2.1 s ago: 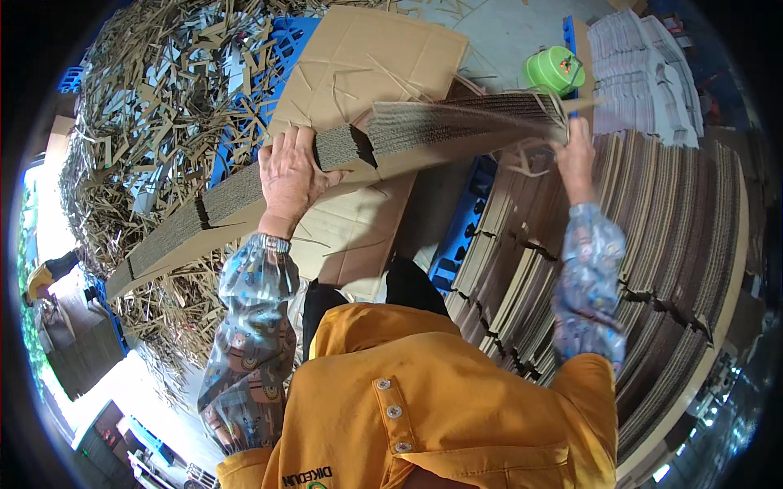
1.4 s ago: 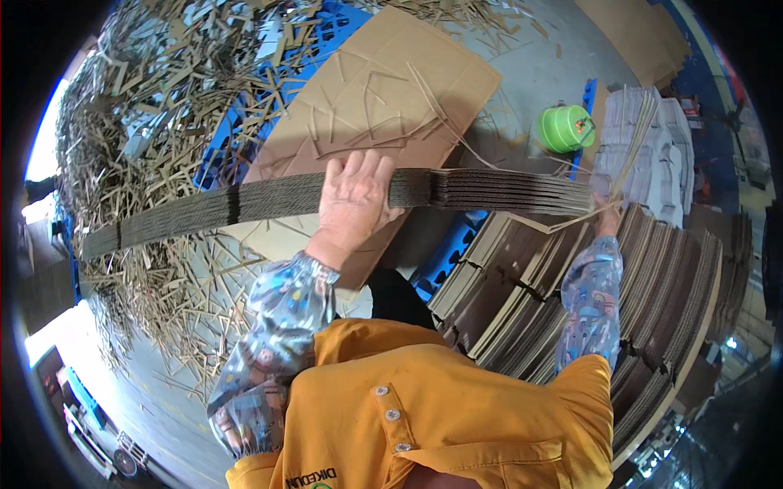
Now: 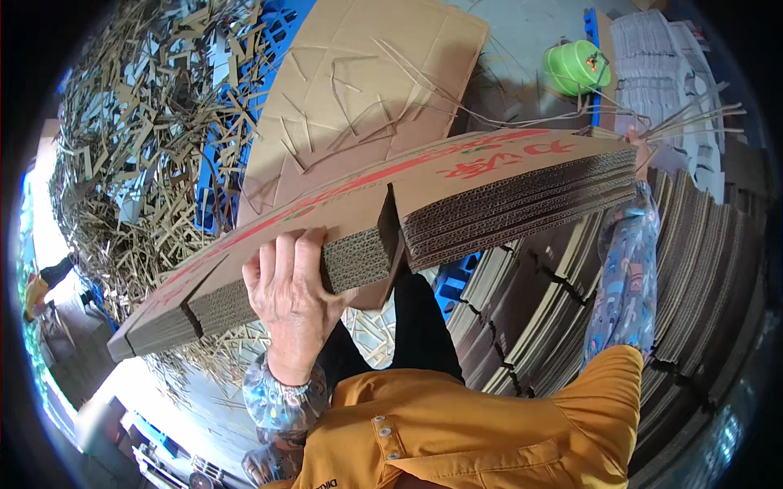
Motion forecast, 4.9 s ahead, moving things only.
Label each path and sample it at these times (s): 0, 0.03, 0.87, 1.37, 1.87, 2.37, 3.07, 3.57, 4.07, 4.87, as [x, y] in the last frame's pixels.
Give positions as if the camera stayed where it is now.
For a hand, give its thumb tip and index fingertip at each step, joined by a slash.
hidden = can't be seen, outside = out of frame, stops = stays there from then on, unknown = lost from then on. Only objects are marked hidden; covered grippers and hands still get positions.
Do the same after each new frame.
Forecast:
stack of cardboard box blanks with red print: [385, 220] [391, 218] [392, 210] [397, 213] [376, 224] [251, 296] [217, 284] [270, 234] [259, 214] [188, 124]
bunch of long thin cardboard trim strips: [648, 134] [657, 140] [645, 152] [650, 135] hidden hidden hidden hidden hidden hidden
left hand: [359, 282]/[329, 230] [356, 284]/[326, 233] [350, 266]/[292, 227] [373, 264]/[319, 225] [372, 260]/[341, 224] [207, 333]/[164, 301] [198, 361]/[173, 336] [182, 375]/[164, 360] [155, 417]/[130, 396] [135, 354]/[130, 335]
right hand: [644, 129]/[636, 137] [637, 127]/[629, 136] [646, 127]/[637, 131] [659, 125]/[663, 128] [420, 217]/[347, 88] [420, 247]/[378, 207] [365, 171]/[304, 145] [369, 210]/[385, 190] [350, 272]/[325, 273] [297, 287]/[284, 266]

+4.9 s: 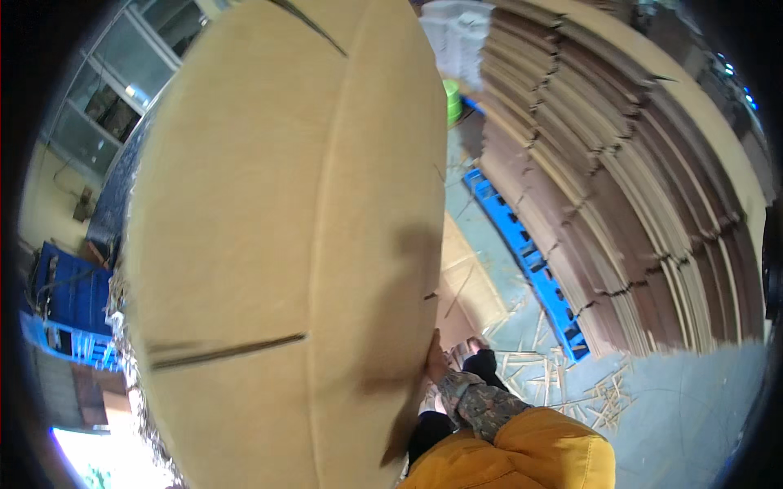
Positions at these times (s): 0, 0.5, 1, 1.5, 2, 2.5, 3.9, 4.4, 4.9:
stack of cardboard box blanks with red print: [300, 220] [452, 93] hidden hidden hidden [751, 151] hidden hidden hidden
stack of plain brown cardboard box blanks: [465, 287] [465, 287] [465, 287] [465, 287] [465, 287] [465, 287] [465, 287] [465, 287] [426, 269]
left hand: outside/[275, 476] [303, 399]/[312, 391] [557, 293]/[547, 259] [744, 248]/[717, 226] [646, 52]/[635, 55] unknown
right hand: [440, 330]/[420, 335] [696, 274]/[671, 243] unknown

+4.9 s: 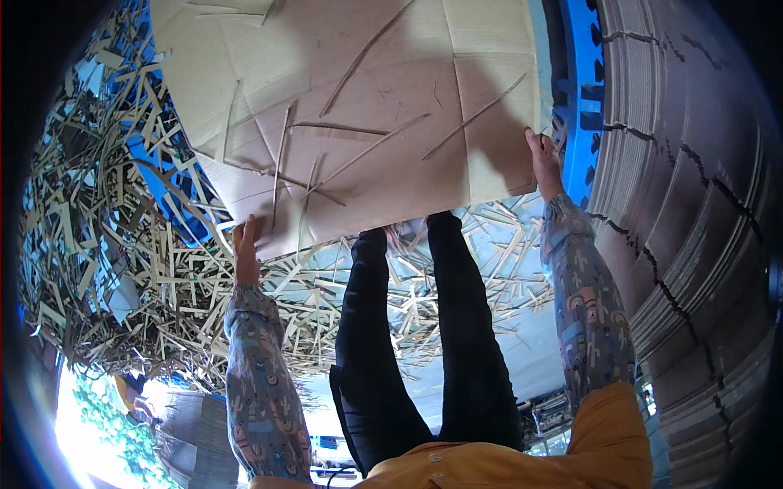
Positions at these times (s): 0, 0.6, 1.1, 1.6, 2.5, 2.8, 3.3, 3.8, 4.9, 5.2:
stack of plain brown cardboard box blanks: [361, 79] [393, 50] [195, 21] hidden [91, 434] hidden hidden hidden hidden hidden
left hand: [252, 219]/[257, 218] [235, 224]/[247, 216] [115, 346]/[120, 340] [225, 486]/[189, 487] outside outside unknown
right hand: [529, 132]/[531, 144] [559, 127]/[552, 129] [471, 187]/[460, 192] [349, 256]/[358, 225] unknown

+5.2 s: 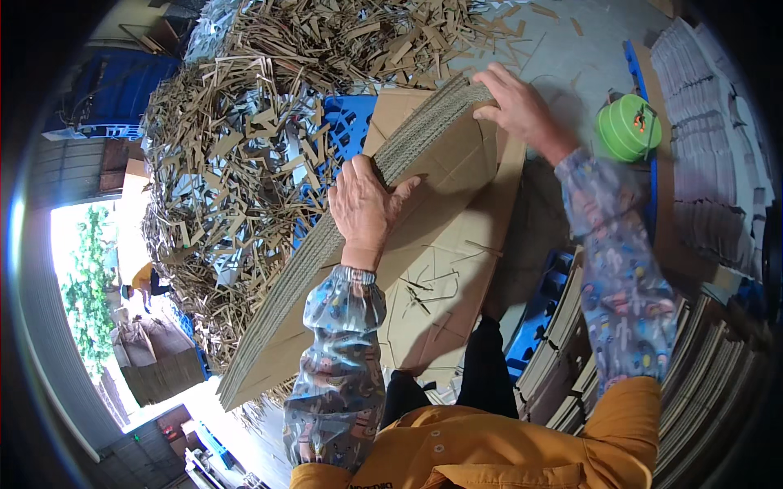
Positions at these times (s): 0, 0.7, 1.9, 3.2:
stack of plain brown cardboard box blanks: [373, 220] [352, 234] [352, 232] [416, 225]
bunch of cardboard corner offcuts: hidden hidden [496, 159] [522, 188]
left hand: [417, 184]/[371, 174] [412, 180]/[374, 164] [408, 193]/[370, 169] [517, 237]/[513, 226]
right hand: [479, 123]/[474, 86] [482, 170]/[487, 157] [496, 138]/[487, 141] [505, 159]/[502, 165]

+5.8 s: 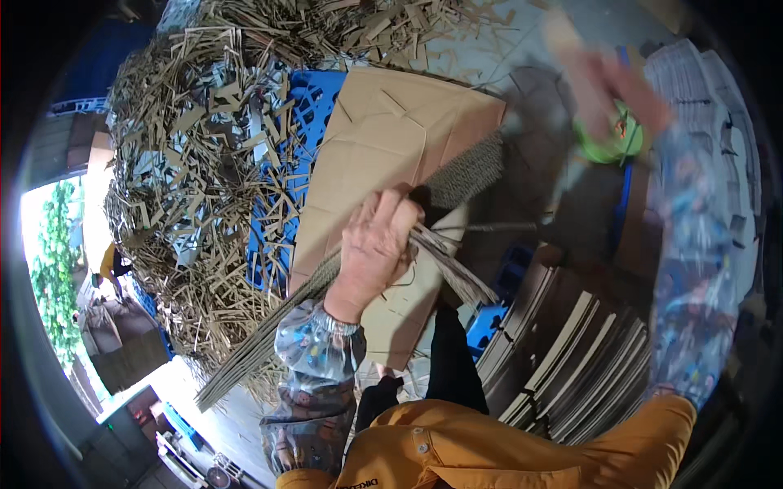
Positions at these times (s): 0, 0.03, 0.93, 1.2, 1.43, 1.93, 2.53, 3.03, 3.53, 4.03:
stack of plain brown cardboard box blanks: [361, 251] [363, 255] [273, 312] [277, 304] [267, 304] [264, 306] [241, 332] [232, 320] [231, 339] [224, 351]
bunch of cardboard corner offcuts: [581, 73] [552, 42] hidden hidden hidden hidden hidden hidden hidden hidden
left hand: [398, 241]/[412, 210] [401, 240]/[414, 209] [295, 307]/[260, 294] [316, 280]/[276, 268] [310, 276]/[271, 267] [283, 266]/[269, 257] [244, 341]/[219, 328] [232, 318]/[206, 309] [225, 326]/[217, 324] [213, 368]/[194, 355]
right hand: [609, 90]/[589, 74] [615, 48]/[591, 36] [305, 268]/[270, 219] [347, 248]/[326, 209] [343, 242]/[338, 219] [315, 313]/[320, 316] [248, 320]/[220, 300] [244, 301]/[238, 298] [275, 365]/[282, 356] [236, 348]/[220, 325]

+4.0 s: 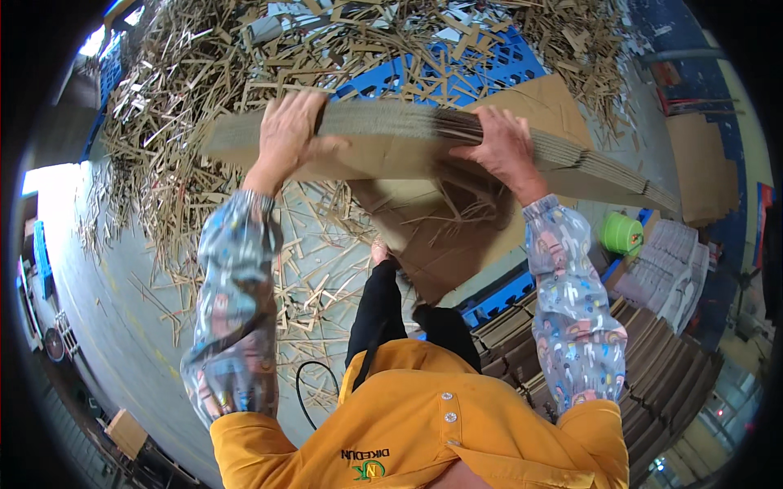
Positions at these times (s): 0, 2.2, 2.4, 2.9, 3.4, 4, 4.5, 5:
stack of plain brown cardboard box blanks: [447, 141] [425, 132] [412, 138] [434, 135] [408, 154] [434, 223] [468, 259] [466, 197]
bunch of cardboard trim strips with red marks: hidden [248, 220] [263, 214] [263, 214] [248, 292] [288, 312] [369, 359] [344, 320]
left hand: [345, 143]/[322, 99] [213, 283]/[214, 244] [264, 177]/[253, 118] [284, 157]/[284, 135] [281, 102]/[275, 95] [284, 207]/[288, 212] [367, 311]/[370, 304] [424, 220]/[443, 179]
right hand: [455, 153]/[474, 115] [466, 148]/[492, 107] [468, 157]/[492, 109] [465, 158]/[503, 131] [386, 267]/[382, 267] [443, 327]/[440, 324] [502, 352]/[518, 354] [401, 362]/[435, 363]

